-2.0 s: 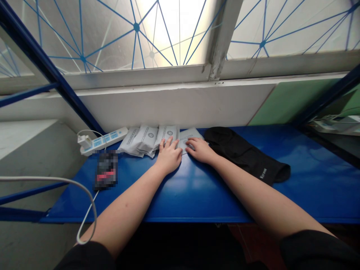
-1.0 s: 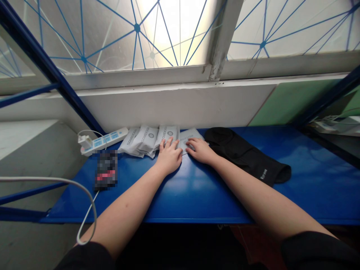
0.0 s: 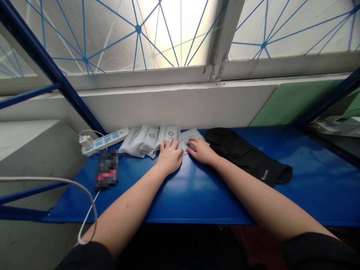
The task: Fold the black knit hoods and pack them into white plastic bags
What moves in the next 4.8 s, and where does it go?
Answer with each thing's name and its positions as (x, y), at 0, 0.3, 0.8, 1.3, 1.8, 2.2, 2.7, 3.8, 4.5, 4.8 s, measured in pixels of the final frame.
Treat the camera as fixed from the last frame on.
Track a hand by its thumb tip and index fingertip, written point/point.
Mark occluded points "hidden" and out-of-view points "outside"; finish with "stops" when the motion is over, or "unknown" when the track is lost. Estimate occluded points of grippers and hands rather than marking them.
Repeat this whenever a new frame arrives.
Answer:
black knit hood: (247, 155) (247, 155) (247, 155) (249, 155) (191, 165) (195, 165) (194, 163) (195, 162) (183, 156) (180, 156)
left hand: (182, 154)/(182, 154) (182, 154)/(182, 153) (181, 154)/(182, 153) (181, 154)/(182, 152) (179, 153)/(183, 146) (176, 153)/(185, 144) (178, 154)/(185, 144) (176, 147)/(181, 143) (219, 198)/(218, 173) (218, 190)/(213, 169)
right hand: (187, 149)/(186, 144) (187, 149)/(187, 144) (192, 144)/(197, 141) (212, 143)/(212, 143) (199, 127)/(195, 127) (206, 140)/(210, 140) (208, 137)/(202, 133) (200, 134)/(199, 134) (192, 138)/(193, 140) (190, 144)/(189, 141)

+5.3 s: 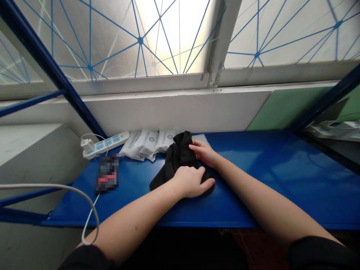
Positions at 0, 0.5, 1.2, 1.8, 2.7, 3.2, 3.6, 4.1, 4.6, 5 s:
black knit hood: (179, 159) (198, 150) (190, 160) (190, 159) (193, 160) (193, 162) (187, 162) (188, 162) (187, 165) (183, 172)
left hand: (215, 180)/(202, 177) (204, 165)/(194, 173) (177, 159)/(177, 158) (176, 158)/(173, 156) (187, 157)/(184, 165) (190, 155)/(187, 148) (184, 150)/(178, 140) (182, 148)/(177, 139) (181, 150)/(178, 138) (184, 155)/(181, 145)
right hand: (189, 147)/(189, 146) (206, 131)/(206, 134) (190, 149)/(190, 142) (196, 144)/(203, 146) (194, 145)/(195, 137) (196, 150)/(199, 139) (197, 139)/(194, 134) (191, 155)/(186, 137) (187, 154)/(186, 158) (187, 159)/(183, 158)

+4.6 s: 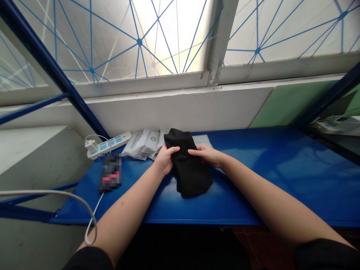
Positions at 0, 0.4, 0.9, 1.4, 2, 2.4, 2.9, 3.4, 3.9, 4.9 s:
black knit hood: (188, 164) (184, 171) (190, 167) (188, 168) (185, 164) (185, 169) (188, 159) (187, 158) (188, 153) (185, 156)
left hand: (182, 149)/(179, 137) (185, 154)/(181, 143) (186, 154)/(183, 143) (189, 154)/(187, 149) (186, 152)/(184, 147) (183, 153)/(180, 152) (186, 153)/(184, 142) (185, 156)/(183, 142) (183, 156)/(182, 144) (183, 148)/(179, 144)
right hand: (188, 153)/(187, 157) (188, 157)/(184, 156) (193, 155)/(187, 146) (195, 161)/(190, 157) (201, 139)/(186, 148) (192, 154)/(184, 146) (190, 149)/(188, 138) (189, 153)/(186, 148) (194, 153)/(188, 142) (184, 165)/(183, 150)

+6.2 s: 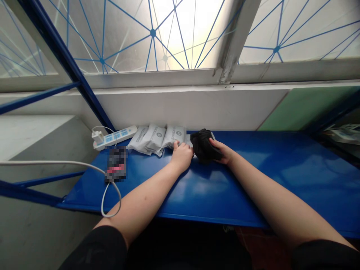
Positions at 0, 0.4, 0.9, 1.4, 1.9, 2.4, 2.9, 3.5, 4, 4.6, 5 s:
black knit hood: (205, 146) (209, 151) (202, 151) (200, 151) (203, 154) (203, 152) hidden hidden hidden hidden hidden
white plastic bag: (190, 140) (193, 138) (196, 134) (198, 135) (199, 136) (199, 139) (196, 140) (197, 147) (197, 158) (191, 166) (190, 169)
left hand: (190, 153)/(192, 155) (191, 147)/(192, 149) (190, 145)/(190, 145) (185, 150)/(188, 146) (193, 152)/(197, 151) (198, 155)/(200, 155) (209, 162)/(210, 158) (212, 171)/(212, 173) (205, 158)/(198, 138) (200, 156)/(190, 139) (198, 156)/(187, 144)
right hand: (207, 140)/(200, 143) (213, 152)/(203, 148) (199, 152)/(195, 143) (198, 143)/(195, 143) stops

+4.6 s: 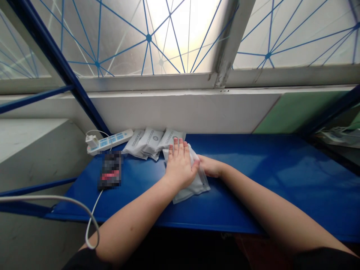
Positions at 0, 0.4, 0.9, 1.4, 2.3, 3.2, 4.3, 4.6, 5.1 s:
left hand: (198, 160)/(187, 142) (195, 160)/(184, 147) (191, 161)/(185, 149) (194, 165)/(190, 151) (194, 164)/(191, 153) (193, 164)/(191, 155) stops
right hand: (189, 170)/(180, 163) (192, 153)/(188, 151) (190, 154)/(184, 151) (191, 155)/(189, 152) (193, 157)/(193, 158) (194, 162)/(196, 164) stops

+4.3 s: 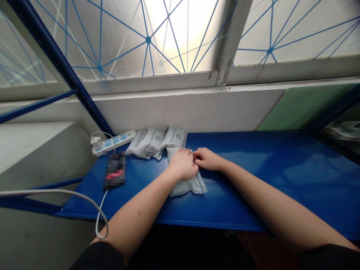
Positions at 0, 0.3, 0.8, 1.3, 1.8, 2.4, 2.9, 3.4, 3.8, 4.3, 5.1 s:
white plastic bag: (187, 173) (187, 173) (187, 173) (187, 173) (186, 173) (187, 173) (187, 172) (192, 166) (196, 158) (194, 142) (196, 142)
left hand: (196, 163)/(193, 155) (195, 163)/(193, 156) (195, 163)/(193, 156) (195, 163)/(193, 156) (195, 163)/(193, 155) (195, 163)/(193, 155) (193, 156)/(193, 155) (190, 151)/(190, 145) (185, 148)/(179, 138) (177, 147)/(175, 136) (137, 141)/(134, 137)
right hand: (197, 161)/(199, 163) (197, 162)/(200, 164) (197, 163)/(200, 164) (197, 163)/(200, 164) (197, 163)/(200, 164) (197, 163)/(200, 164) (193, 152)/(194, 153) (189, 160)/(188, 157) (195, 149)/(194, 147) (202, 141)/(206, 135) (204, 140)/(208, 139)

